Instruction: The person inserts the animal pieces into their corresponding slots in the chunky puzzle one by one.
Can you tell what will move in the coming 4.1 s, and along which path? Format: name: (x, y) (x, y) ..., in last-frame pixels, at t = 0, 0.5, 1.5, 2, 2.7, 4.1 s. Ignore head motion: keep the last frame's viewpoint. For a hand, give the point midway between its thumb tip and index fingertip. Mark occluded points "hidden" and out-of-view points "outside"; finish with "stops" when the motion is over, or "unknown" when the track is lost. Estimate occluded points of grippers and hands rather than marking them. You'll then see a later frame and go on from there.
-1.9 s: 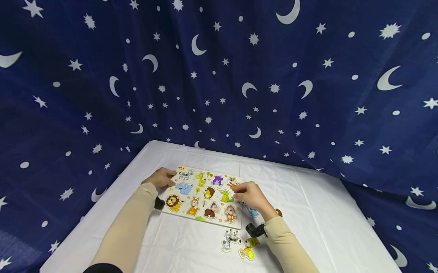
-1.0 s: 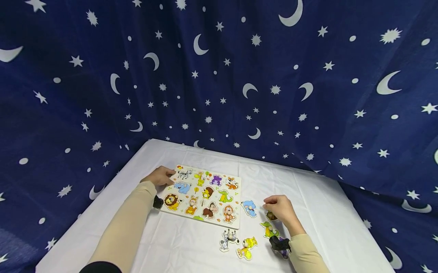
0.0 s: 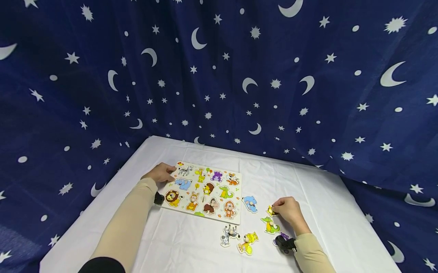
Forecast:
brown and yellow animal puzzle piece: (272, 210) (272, 210) (266, 204) (256, 198) (242, 193) (216, 190)
right hand: (279, 212) (280, 212) (273, 205) (263, 198) (247, 193) (219, 190)

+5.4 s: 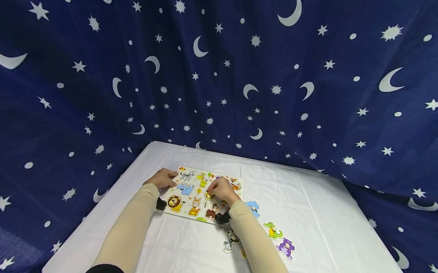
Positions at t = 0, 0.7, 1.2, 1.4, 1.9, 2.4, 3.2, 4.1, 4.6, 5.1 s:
green crocodile puzzle piece: (273, 231) (273, 231) (273, 231) (273, 231) (273, 231) (273, 231) (273, 231) (275, 229) (274, 225) (268, 218)
right hand: (212, 195) (212, 195) (213, 193) (218, 190) (235, 190) (245, 204) (271, 230) (279, 234) (278, 230) (269, 222)

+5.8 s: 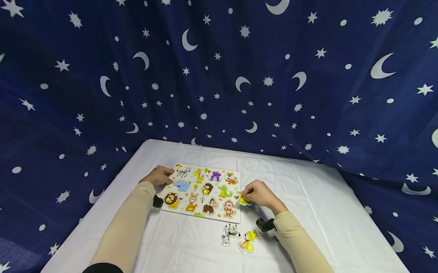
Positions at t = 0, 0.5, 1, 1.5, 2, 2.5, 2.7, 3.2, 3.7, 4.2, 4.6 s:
green crocodile puzzle piece: (244, 199) (234, 193) (226, 193) stops
right hand: (248, 201) (238, 194) (231, 194) (228, 194) (228, 195) (227, 195) (227, 195) (229, 193) (246, 197) (255, 207) (256, 208)

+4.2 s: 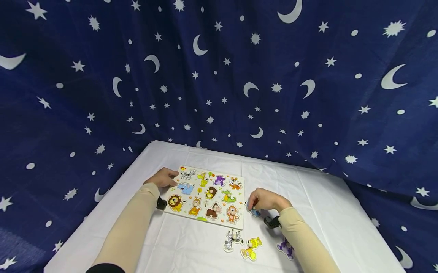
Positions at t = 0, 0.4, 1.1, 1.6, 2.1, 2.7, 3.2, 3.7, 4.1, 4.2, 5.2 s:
blue elephant puzzle piece: (253, 210) (253, 209) (252, 209) (246, 200) (235, 192) (224, 191) (213, 188) (201, 186) (194, 187) (193, 187) (185, 188)
right hand: (260, 212) (260, 214) (257, 211) (250, 202) (239, 195) (228, 192) (216, 189) (204, 187) (196, 188) (194, 188) (187, 189)

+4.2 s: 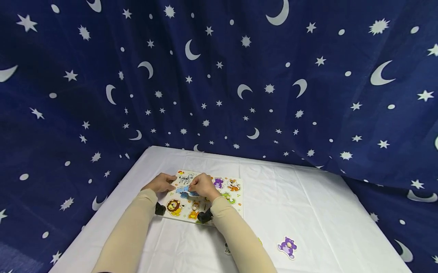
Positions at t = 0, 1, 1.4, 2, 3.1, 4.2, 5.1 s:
right hand: (192, 191) (185, 193) (184, 193) (185, 190) (242, 188) (282, 230) (291, 252)

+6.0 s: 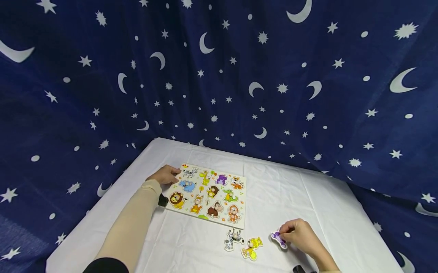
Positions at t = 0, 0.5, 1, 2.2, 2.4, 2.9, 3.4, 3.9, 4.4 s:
purple hippo puzzle piece: (279, 239) (269, 225) (261, 213) (243, 190) (241, 187) (231, 183) (226, 181) (223, 180) (221, 180)
right hand: (287, 241) (276, 227) (267, 214) (248, 190) (245, 188) (236, 183) (232, 181) (228, 181) (225, 181)

